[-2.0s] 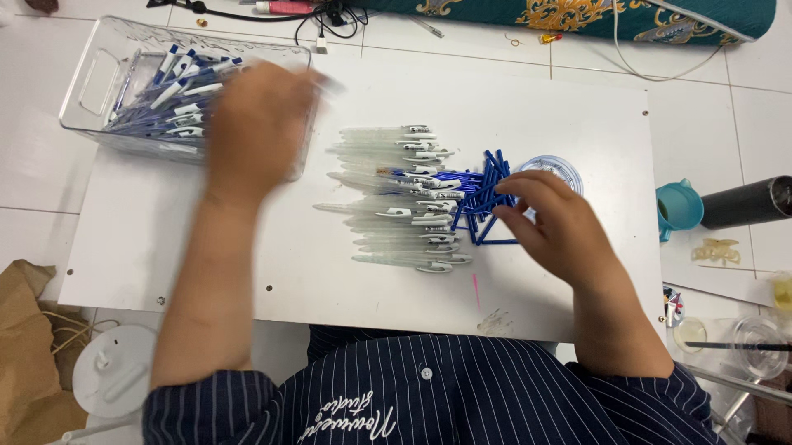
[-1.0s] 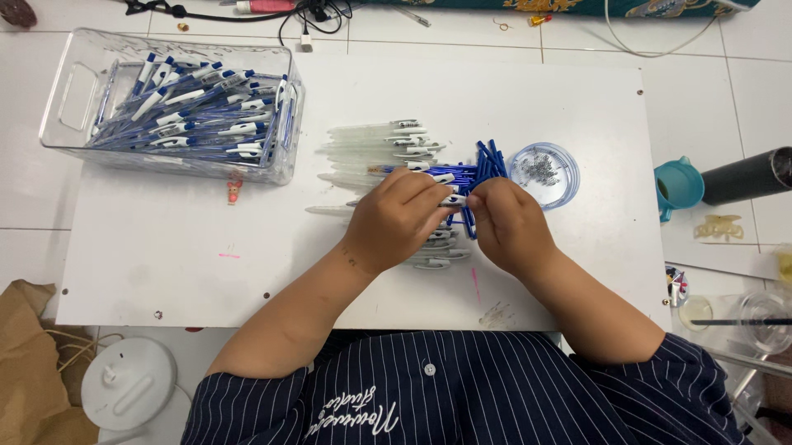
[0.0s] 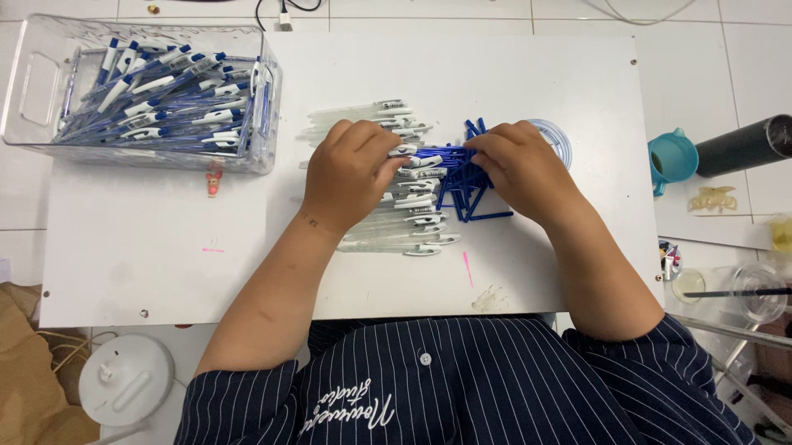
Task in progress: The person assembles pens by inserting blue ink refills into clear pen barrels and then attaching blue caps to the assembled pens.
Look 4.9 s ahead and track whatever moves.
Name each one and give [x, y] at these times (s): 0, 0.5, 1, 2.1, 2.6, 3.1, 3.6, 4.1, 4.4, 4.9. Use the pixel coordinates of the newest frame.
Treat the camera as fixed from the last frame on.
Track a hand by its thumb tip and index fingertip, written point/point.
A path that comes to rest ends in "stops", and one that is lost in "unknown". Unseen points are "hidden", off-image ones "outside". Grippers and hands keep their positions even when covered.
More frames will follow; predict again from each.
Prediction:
clear pen barrel with white clip: [394, 151] [403, 159] [417, 164] [425, 166] [397, 147] [374, 136] [364, 138] [415, 166] [424, 157] [432, 170]
left hand: [398, 158]/[396, 143] [404, 166]/[402, 153] [414, 172]/[411, 158] [424, 175]/[432, 184] [399, 147]/[407, 136] [390, 145]/[388, 122] [380, 138]/[381, 137] [406, 167]/[414, 165] [405, 160]/[408, 159] [367, 135]/[369, 133]

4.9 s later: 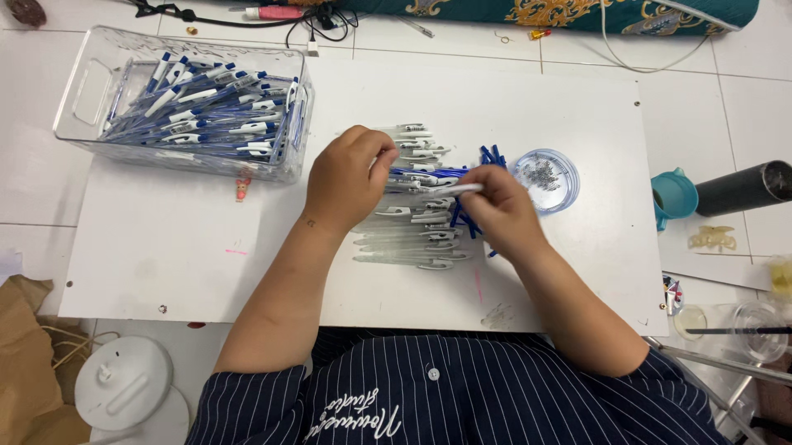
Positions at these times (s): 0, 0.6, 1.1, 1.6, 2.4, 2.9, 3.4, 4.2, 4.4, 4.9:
clear pen barrel with white clip: hidden hidden hidden [184, 67] [451, 191] [448, 191] [424, 164] [413, 159] [386, 155] [392, 157]
blue pen end plug: hidden hidden hidden hidden [494, 189] [495, 184] [536, 147] [509, 154] [514, 153] [489, 162]
thin blue ink refill: hidden hidden hidden hidden hidden hidden [484, 152] [453, 161] [464, 160] hidden
left hand: [389, 154]/[391, 152] [470, 198]/[472, 200] [180, 82]/[156, 66] [182, 65]/[184, 58] [458, 204]/[465, 181] [454, 204]/[452, 188] [429, 175]/[434, 157] [420, 167]/[426, 158] [390, 164]/[392, 152] [392, 165]/[396, 149]
right hand: [467, 198]/[460, 182] [476, 197]/[471, 191] [538, 174]/[532, 168] [546, 168]/[548, 156] [504, 183]/[497, 180] [499, 176]/[497, 182] [576, 138]/[559, 148] [544, 145]/[529, 157] [544, 141]/[535, 149] [495, 162]/[489, 153]

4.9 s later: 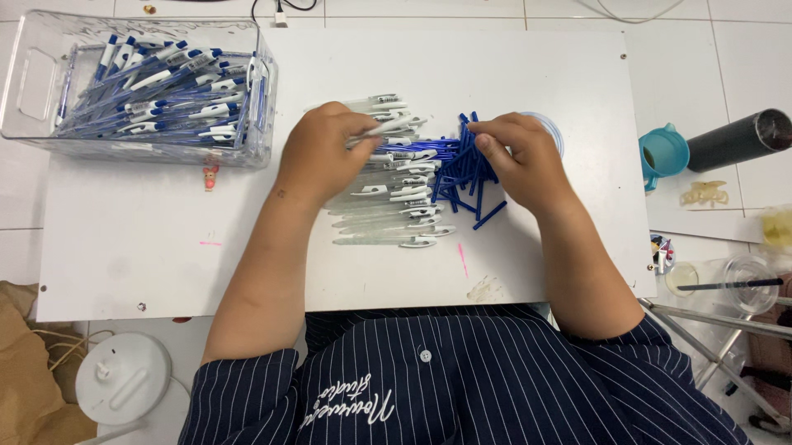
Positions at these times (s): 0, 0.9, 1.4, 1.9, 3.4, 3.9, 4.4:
clear pen barrel with white clip: [369, 132] [431, 171] [370, 119] hidden hidden hidden hidden
clear pen barrel with white clip: hidden hidden hidden hidden [419, 164] [409, 134] [422, 143]
left hand: [369, 141]/[373, 124] [430, 145]/[428, 162] [358, 128]/[368, 115] [385, 135]/[369, 129] [399, 170]/[416, 157] [400, 140]/[416, 108] [412, 148]/[415, 135]
right hand: [478, 131]/[471, 122] [459, 146]/[430, 182] [510, 116]/[499, 129] [529, 107]/[549, 138] [449, 164]/[431, 150] [458, 145]/[449, 130] [471, 141]/[468, 151]

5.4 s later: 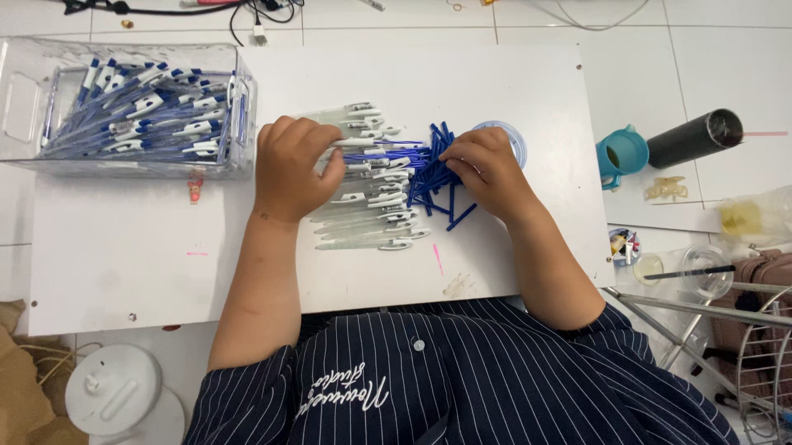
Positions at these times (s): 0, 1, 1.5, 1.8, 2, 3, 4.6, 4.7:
clear pen barrel with white clip: [344, 142] [342, 152] [332, 155] [366, 173] [391, 194] [375, 181] hidden hidden
left hand: [336, 150]/[339, 138] [334, 158]/[338, 149] [321, 153]/[335, 154] [357, 165]/[371, 165] [377, 182]/[389, 185] [375, 186]/[376, 175] [172, 91]/[198, 66] [178, 100]/[206, 71]
right hand: [448, 157]/[441, 156] [441, 161]/[435, 158] [442, 155]/[433, 154] [418, 164]/[414, 150] [398, 186]/[394, 178] [491, 153]/[492, 147] [511, 138]/[512, 135] [518, 140]/[519, 139]

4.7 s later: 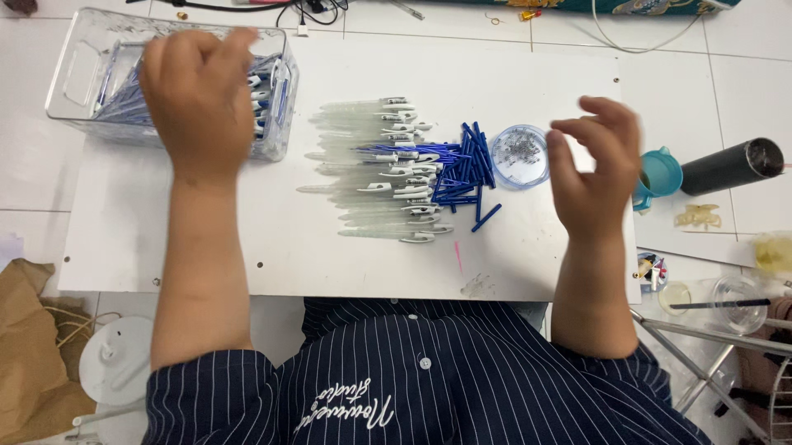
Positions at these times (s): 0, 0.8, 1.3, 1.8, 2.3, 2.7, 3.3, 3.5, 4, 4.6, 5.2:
clear pen barrel with white clip: hidden [335, 165] [383, 145] [422, 148] [422, 136] [373, 120] [380, 123] [383, 124] [352, 105] [323, 95] [362, 111]
blue pen end plug: hidden [274, 188] [327, 163] [362, 160] [399, 157] [429, 155] [442, 149] [442, 152] [461, 128] [503, 120] [474, 130]
thin blue ink refill: hidden hidden hidden hidden hidden hidden hidden hidden [422, 119] [437, 108] [424, 126]
left hand: [226, 63]/[256, 35] [380, 154]/[394, 151] [430, 139]/[427, 130] [432, 155]/[434, 140] [410, 142]/[411, 131] [388, 125]/[395, 128] [397, 125]/[399, 123] [402, 128]/[403, 127] [357, 104]/[361, 101] [328, 92]/[335, 91] [371, 110]/[375, 114]

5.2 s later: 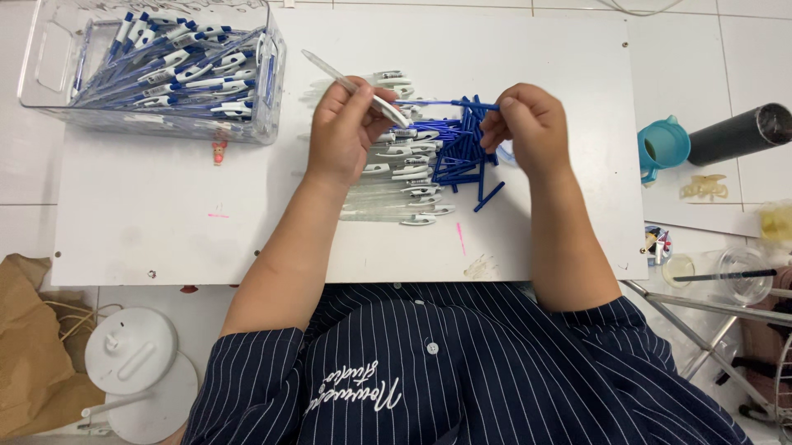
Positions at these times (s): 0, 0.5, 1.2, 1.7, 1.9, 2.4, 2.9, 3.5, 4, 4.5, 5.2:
clear pen barrel with white clip: [356, 89] [360, 90] [344, 83] [381, 97] [390, 108] [405, 131] [379, 148] hidden hidden hidden hidden
blue pen end plug: [476, 105] [471, 144] hidden hidden hidden hidden hidden hidden hidden hidden hidden
left hand: [367, 87]/[371, 91] [372, 93]/[373, 98] [358, 84]/[359, 88] [400, 98]/[394, 101] [410, 104]/[403, 107] [298, 65]/[322, 76] [332, 72]/[352, 81] [361, 170]/[365, 164] [404, 167]/[408, 166] [312, 93]/[316, 83] [237, 98]/[235, 94]
right hand: [505, 107]/[495, 120] [503, 140]/[489, 139] [472, 120]/[464, 118] [426, 141]/[427, 112] [434, 132]/[432, 113] [447, 134]/[445, 120] [408, 149]/[407, 131] [456, 117]/[451, 115] [414, 166]/[405, 149] [538, 95]/[530, 87] [537, 106]/[536, 89]

